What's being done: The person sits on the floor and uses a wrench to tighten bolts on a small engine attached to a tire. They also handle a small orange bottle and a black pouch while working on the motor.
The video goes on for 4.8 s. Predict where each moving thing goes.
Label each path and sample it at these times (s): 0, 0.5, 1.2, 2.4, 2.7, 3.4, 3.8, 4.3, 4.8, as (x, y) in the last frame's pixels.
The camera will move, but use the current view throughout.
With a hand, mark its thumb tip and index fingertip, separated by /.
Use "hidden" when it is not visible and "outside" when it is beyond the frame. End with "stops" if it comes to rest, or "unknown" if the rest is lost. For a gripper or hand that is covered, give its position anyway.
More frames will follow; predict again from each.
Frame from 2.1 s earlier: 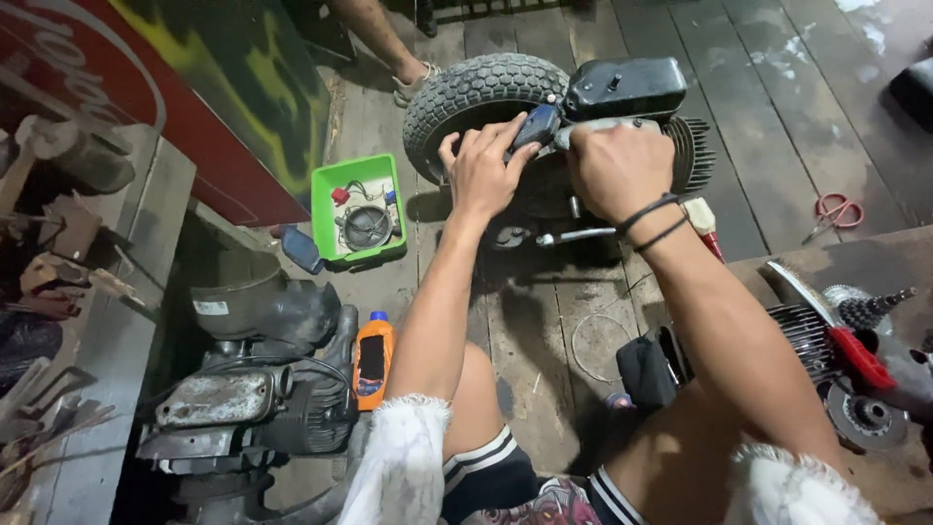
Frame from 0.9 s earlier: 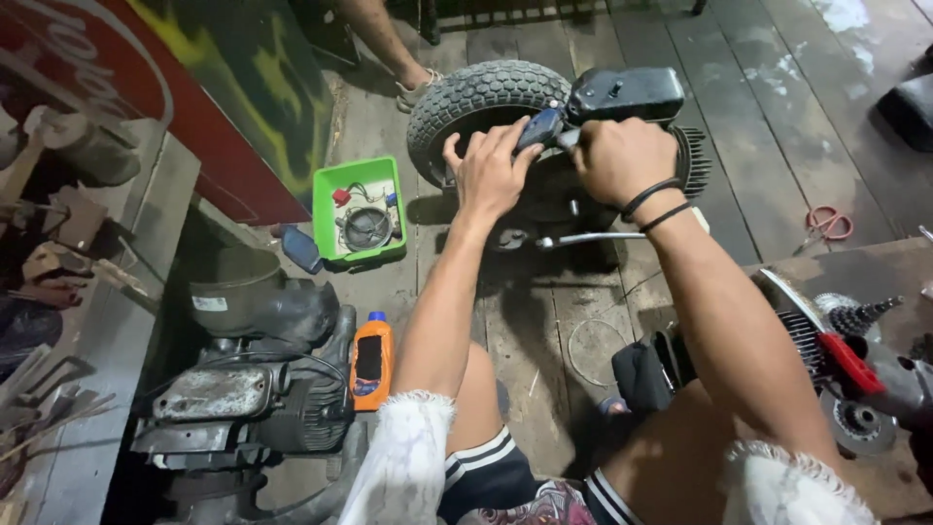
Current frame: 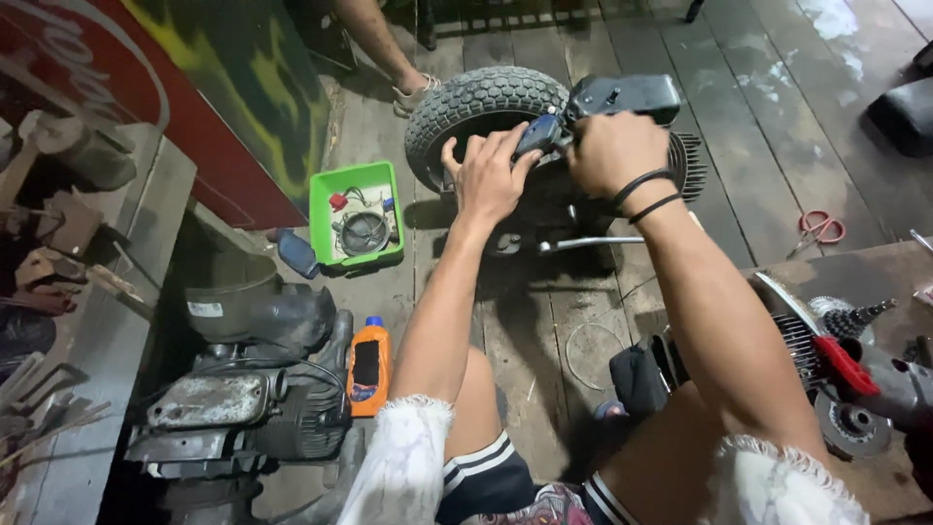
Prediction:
small metal socket wrench: (566, 141) (567, 140) (569, 142) (582, 129) (570, 142) (585, 146) (567, 157) (588, 142) (563, 162)
right hand: (580, 142)/(592, 142) (577, 145)/(585, 149) (580, 155)/(591, 152) (600, 137)/(609, 132) (582, 155)/(597, 155) (597, 150)/(604, 149) (592, 161)/(590, 159) (595, 157)/(600, 156) (583, 161)/(594, 163)

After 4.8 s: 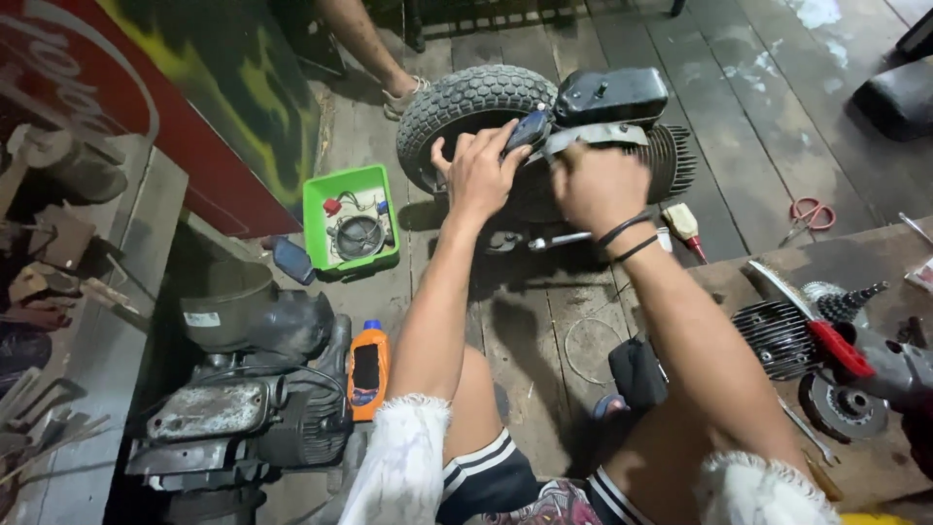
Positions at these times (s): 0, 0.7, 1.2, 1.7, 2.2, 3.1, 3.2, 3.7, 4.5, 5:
small metal socket wrench: (553, 160) (558, 160) (574, 142) (562, 165) (647, 165) (688, 185) (690, 188) (686, 188) (662, 188) (610, 204)
left hand: (528, 147)/(515, 120) (529, 141)/(525, 118) (519, 136)/(513, 117) (525, 152)/(514, 124) (549, 168)/(535, 127) (550, 98)/(542, 63) (570, 107)/(560, 63) (571, 116)/(561, 83) (503, 266)/(489, 265) (509, 292)/(506, 276)
right hand: (572, 159)/(583, 161) (571, 163)/(582, 164) (587, 153)/(599, 154) (583, 160)/(596, 160) (660, 174)/(658, 174) (701, 196)/(698, 190) (701, 199)/(700, 192) (695, 200)/(694, 194) (670, 199)/(672, 193) (620, 217)/(625, 210)

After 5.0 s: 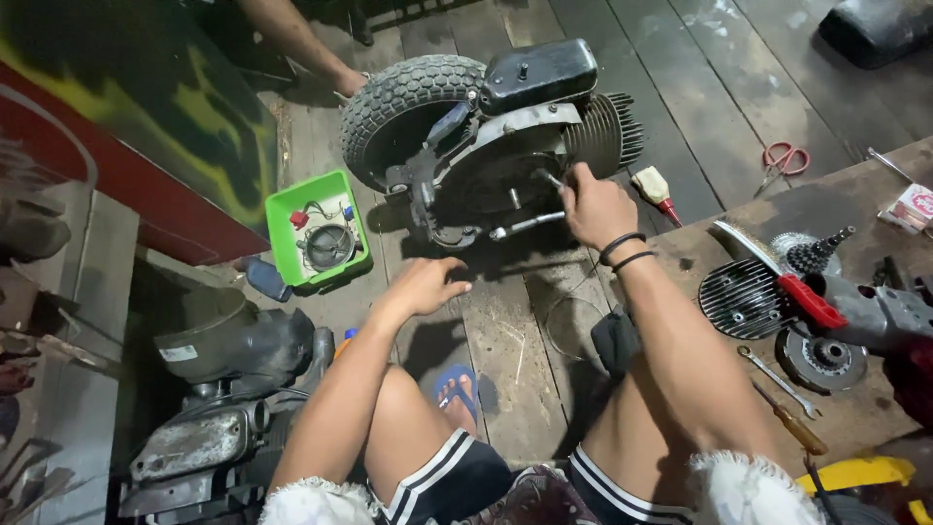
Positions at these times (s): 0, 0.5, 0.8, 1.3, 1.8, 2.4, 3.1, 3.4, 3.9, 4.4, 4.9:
right hand: (565, 195)/(571, 186) (565, 183)/(576, 183) (560, 186)/(557, 193) (573, 193)/(564, 206) (566, 188)/(556, 202) (568, 186)/(558, 194) (551, 190)/(546, 197) stops

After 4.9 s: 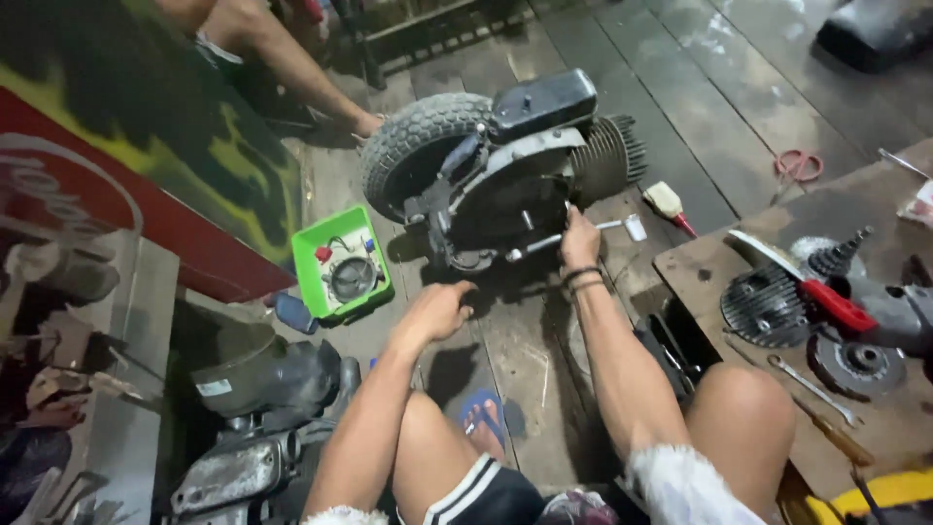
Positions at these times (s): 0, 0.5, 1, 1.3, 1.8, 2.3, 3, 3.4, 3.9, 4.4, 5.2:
small metal socket wrench: (569, 207) (569, 201) (562, 202) (571, 212) (550, 209) (561, 200) (563, 189) (564, 201) (561, 206) (555, 190) (568, 198)
right hand: (568, 205)/(560, 214) (576, 202)/(568, 216) (570, 205)/(562, 222) (573, 209)/(564, 222) (558, 203)/(551, 211) (569, 197)/(566, 208) (570, 189)/(569, 209) (567, 194)/(568, 214) (568, 202)/(557, 204) (562, 192)/(554, 195) (570, 200)/(567, 208)

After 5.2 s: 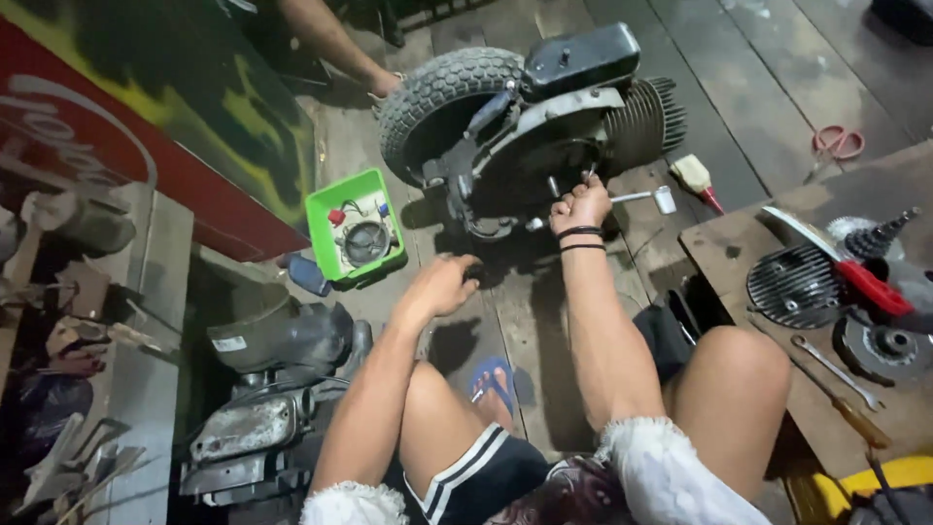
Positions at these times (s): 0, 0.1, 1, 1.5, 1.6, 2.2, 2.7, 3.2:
small metal socket wrench: (590, 174) (587, 177) (582, 184) (566, 199) (581, 193) (569, 196) stops
right hand: (592, 176)/(589, 184) (592, 173)/(588, 180) (585, 188)/(579, 192) (572, 199)/(568, 205) (582, 191)/(577, 196) (562, 198)/(570, 201) (569, 196)/(579, 196) (566, 202)/(574, 204)

